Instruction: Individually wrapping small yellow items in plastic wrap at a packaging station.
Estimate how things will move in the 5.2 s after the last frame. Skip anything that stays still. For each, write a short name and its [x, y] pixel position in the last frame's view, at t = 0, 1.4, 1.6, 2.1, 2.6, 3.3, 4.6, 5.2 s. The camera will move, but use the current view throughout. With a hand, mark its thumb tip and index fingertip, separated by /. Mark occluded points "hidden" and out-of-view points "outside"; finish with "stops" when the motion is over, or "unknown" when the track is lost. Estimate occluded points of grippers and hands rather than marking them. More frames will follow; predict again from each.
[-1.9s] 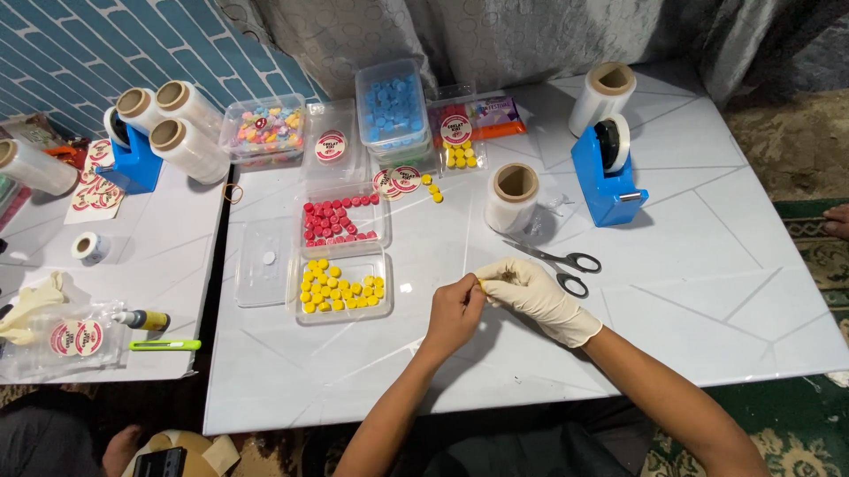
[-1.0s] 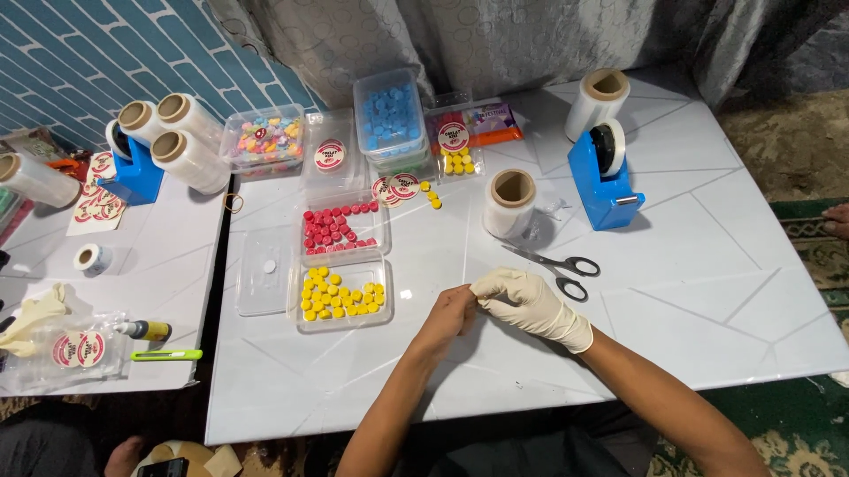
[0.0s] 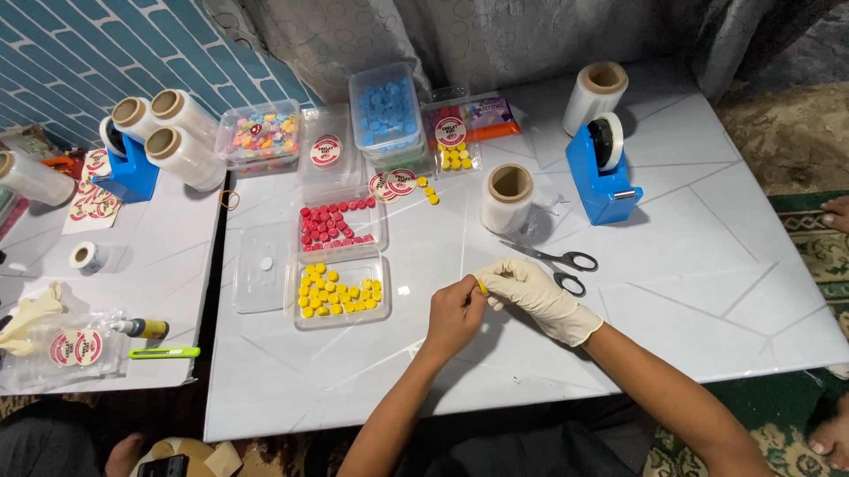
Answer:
right hand: [476, 275]/[475, 275] [477, 296]/[465, 286] [476, 289]/[472, 262] [479, 297]/[473, 286] [477, 290]/[474, 274] [477, 300]/[472, 295] [478, 297]/[471, 285] [472, 294]/[472, 279]

